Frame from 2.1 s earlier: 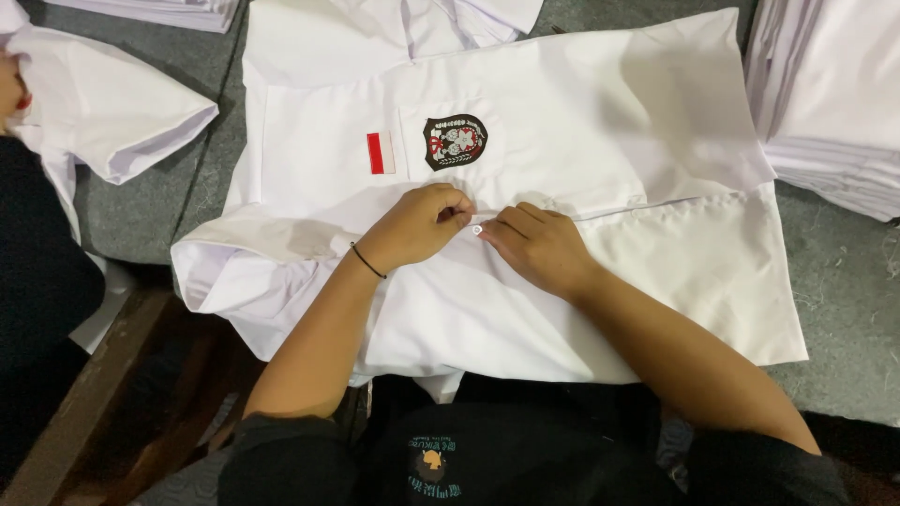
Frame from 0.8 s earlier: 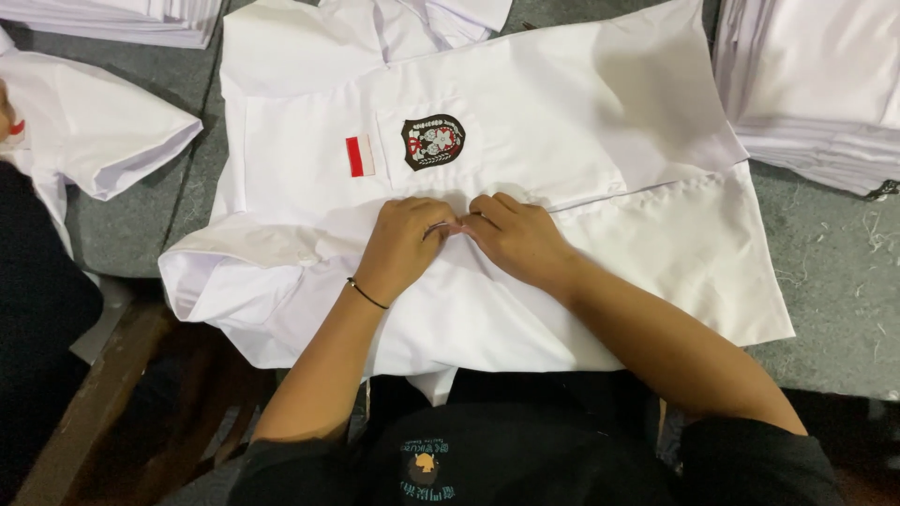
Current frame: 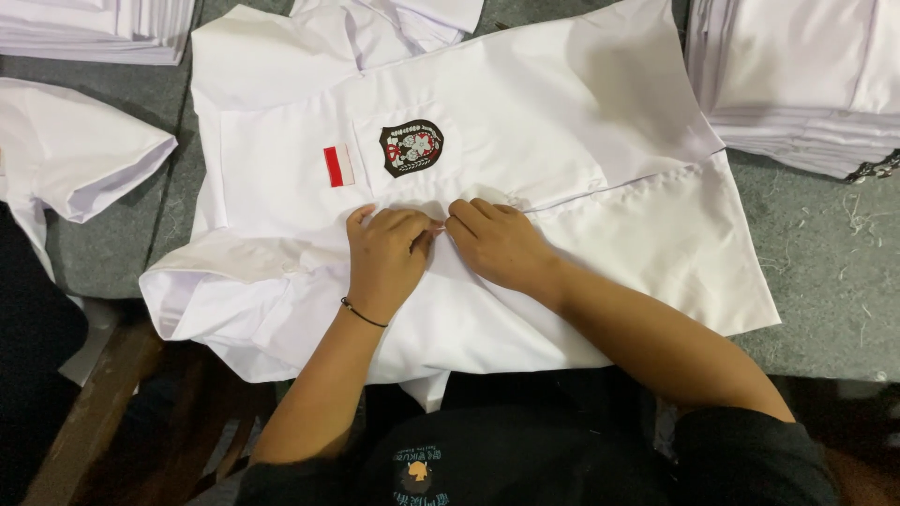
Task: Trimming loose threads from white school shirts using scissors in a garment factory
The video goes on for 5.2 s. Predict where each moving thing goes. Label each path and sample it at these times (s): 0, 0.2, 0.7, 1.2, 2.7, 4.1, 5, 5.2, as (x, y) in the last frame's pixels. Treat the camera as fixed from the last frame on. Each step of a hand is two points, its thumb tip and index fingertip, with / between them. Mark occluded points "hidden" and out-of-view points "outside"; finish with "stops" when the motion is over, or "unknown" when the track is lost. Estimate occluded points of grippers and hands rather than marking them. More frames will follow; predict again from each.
left hand: (433, 228)/(435, 232) (432, 229)/(433, 232) (428, 226)/(434, 234) (424, 223)/(434, 239) (509, 220)/(511, 208) (513, 200)/(512, 197) (514, 212)/(511, 201) (516, 213)/(513, 201)
right hand: (455, 227)/(459, 228) (457, 228)/(459, 229) (450, 228)/(455, 221) (455, 227)/(458, 226) (530, 230)/(527, 222) (520, 206)/(524, 201) (521, 200)/(524, 192) (525, 204)/(526, 202)

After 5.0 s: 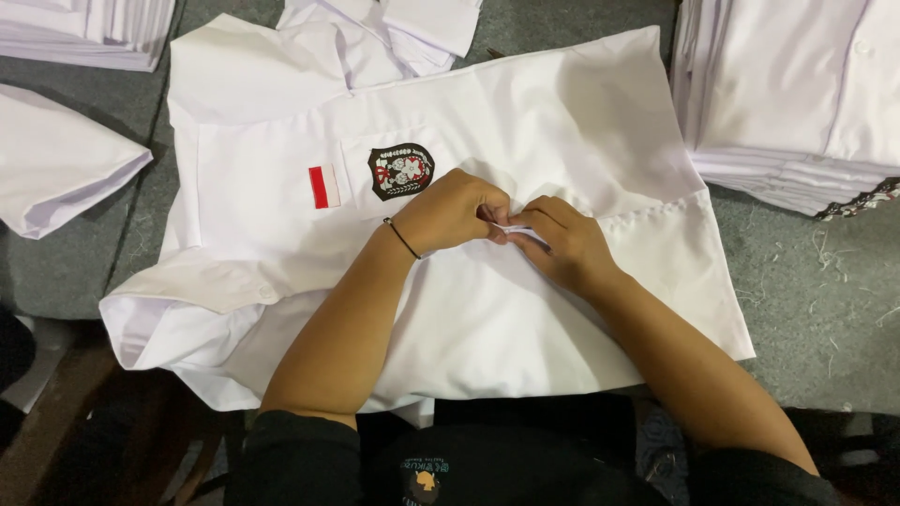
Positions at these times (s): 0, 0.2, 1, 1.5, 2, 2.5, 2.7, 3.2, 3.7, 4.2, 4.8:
left hand: (503, 241)/(501, 230) (505, 242)/(503, 231) (502, 240)/(518, 212) (504, 247)/(530, 195) (499, 242)/(504, 231) (501, 246)/(500, 233) (500, 250)/(505, 234) (561, 227)/(559, 216) (581, 213)/(576, 212) (584, 205)/(585, 209) (598, 218)/(596, 208)
right hand: (511, 230)/(515, 222) (515, 233)/(516, 231) (516, 230)/(517, 232) (513, 233)/(514, 236) (517, 226)/(514, 236) (515, 229)/(517, 234) (541, 235)/(543, 226) (609, 242)/(605, 229) (609, 241)/(602, 228) (608, 227)/(609, 223) (608, 228)/(610, 224)

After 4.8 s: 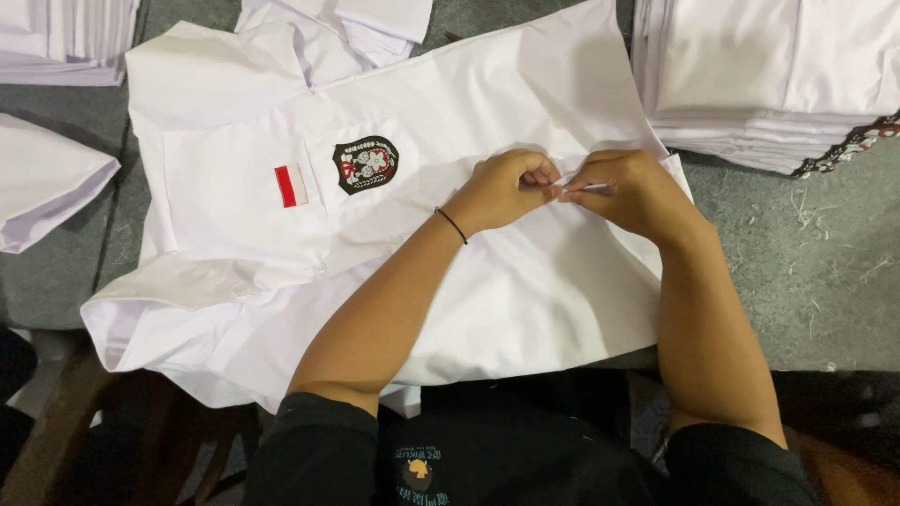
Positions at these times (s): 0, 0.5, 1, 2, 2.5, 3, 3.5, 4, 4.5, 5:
white school shirt with crest and flag patch: (395, 226) (393, 227) (396, 227) (399, 229) (399, 231) (398, 233) (405, 248) (374, 264) (425, 327) (525, 335)
left hand: (557, 193)/(556, 183) (560, 196)/(555, 186) (554, 195)/(549, 187) (547, 192)/(558, 188) (543, 196)/(554, 193) (351, 300)/(365, 287) (217, 377)/(206, 378) (178, 369)/(144, 332) (201, 302)/(186, 293) (455, 266)/(496, 243)
right hand: (565, 201)/(566, 197) (563, 193)/(568, 174) (566, 194)/(568, 192) (570, 196)/(575, 199) (572, 198)/(575, 195) (551, 208)/(552, 196) (308, 244)/(303, 238) (175, 262)/(168, 254) (413, 362)/(492, 313) (603, 388)/(694, 399)

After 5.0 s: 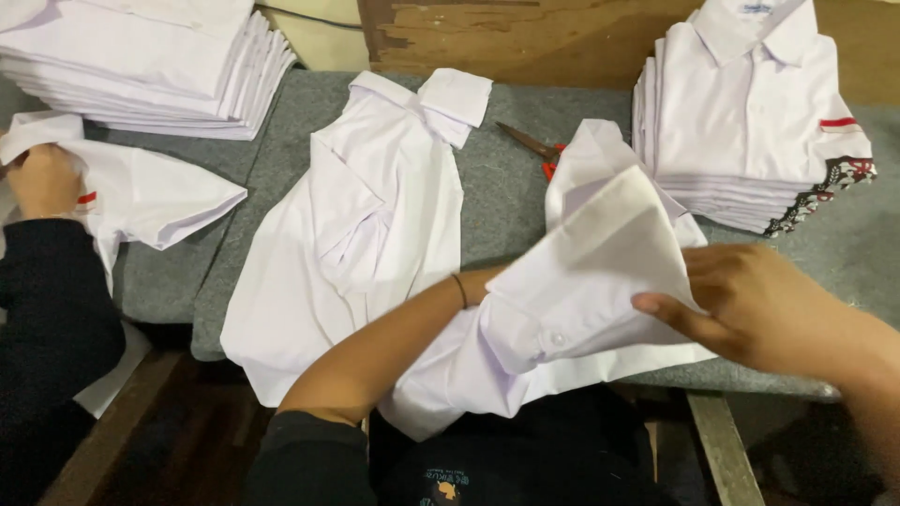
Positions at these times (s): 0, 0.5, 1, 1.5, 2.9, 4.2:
white school shirt with crest and flag patch: (577, 295) (618, 323) (547, 310) (538, 316) (537, 303) (532, 303)
left hand: (524, 245)/(545, 247) (522, 254)/(557, 262) (416, 241)/(417, 227) (473, 158)/(450, 139) (498, 197)/(510, 193) (477, 198)/(483, 190)
right hand: (642, 306)/(707, 322) (658, 187)/(716, 212) (570, 191)/(559, 171) (487, 175)/(511, 161) (540, 205)/(533, 208) (531, 208)/(526, 204)

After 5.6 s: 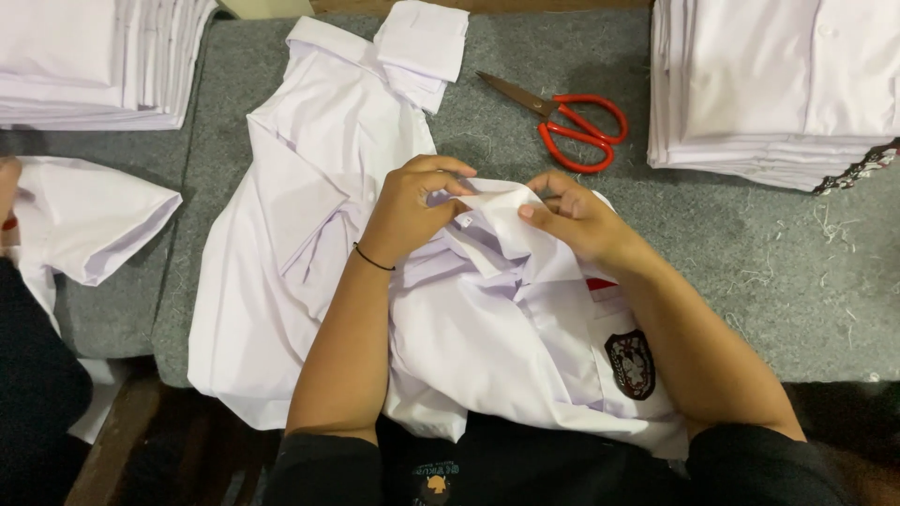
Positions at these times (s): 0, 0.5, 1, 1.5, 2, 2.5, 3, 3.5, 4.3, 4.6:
white school shirt with crest and flag patch: (527, 323) (524, 332) (524, 335) (525, 332) (529, 332) (527, 333) (535, 341) (537, 348) (543, 356) (540, 356)
left hand: (472, 206)/(470, 198) (495, 237)/(501, 205) (498, 212)/(491, 207) (472, 191)/(482, 192) (471, 193)/(476, 183) (451, 221)/(457, 185) (465, 238)/(465, 216) (455, 244)/(467, 211) (493, 267)/(475, 233) (484, 263)/(489, 246)
right hand: (520, 215)/(516, 202) (511, 243)/(525, 227) (520, 238)/(512, 232) (524, 252)/(536, 235) (542, 257)/(546, 253) (530, 236)/(519, 184) (537, 215)/(524, 219) (561, 210)/(544, 219) (514, 236)/(528, 232) (519, 215)/(530, 216)

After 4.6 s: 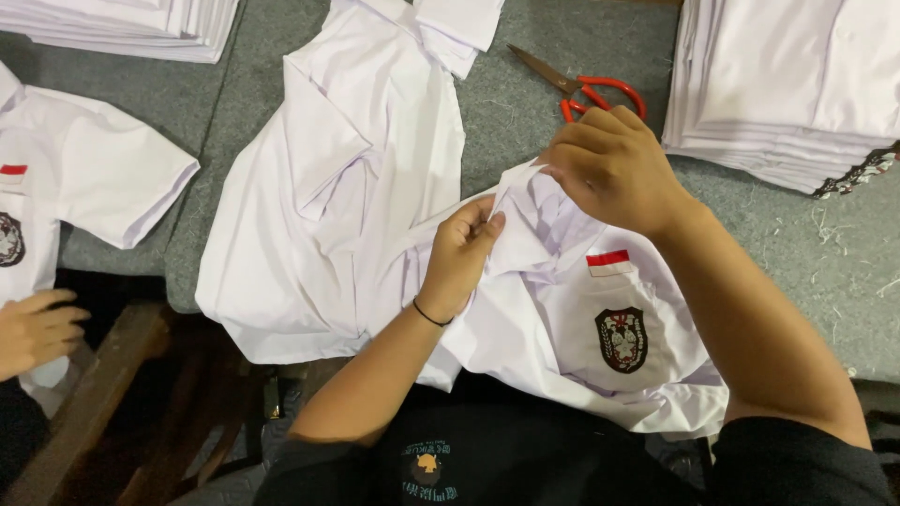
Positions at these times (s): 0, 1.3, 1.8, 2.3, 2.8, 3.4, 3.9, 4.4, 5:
white school shirt with crest and flag patch: (544, 306) (543, 310) (542, 316) (540, 316) (538, 312) (535, 310) (534, 310) (531, 302) (528, 283)
left hand: (501, 214)/(506, 202) (496, 203)/(512, 214) (510, 192)/(514, 214) (501, 178)/(506, 201) (504, 213)/(515, 180) (479, 245)/(482, 181) (465, 156)/(483, 151) (454, 174)/(482, 159) (430, 169)/(424, 185)
right hand: (542, 164)/(552, 168) (550, 176)/(550, 176) (571, 193)/(568, 200) (574, 177)/(556, 141) (535, 187)/(531, 178) (554, 153)/(547, 147) (562, 171)/(552, 163) (573, 138)/(573, 161) (547, 100)/(577, 120)

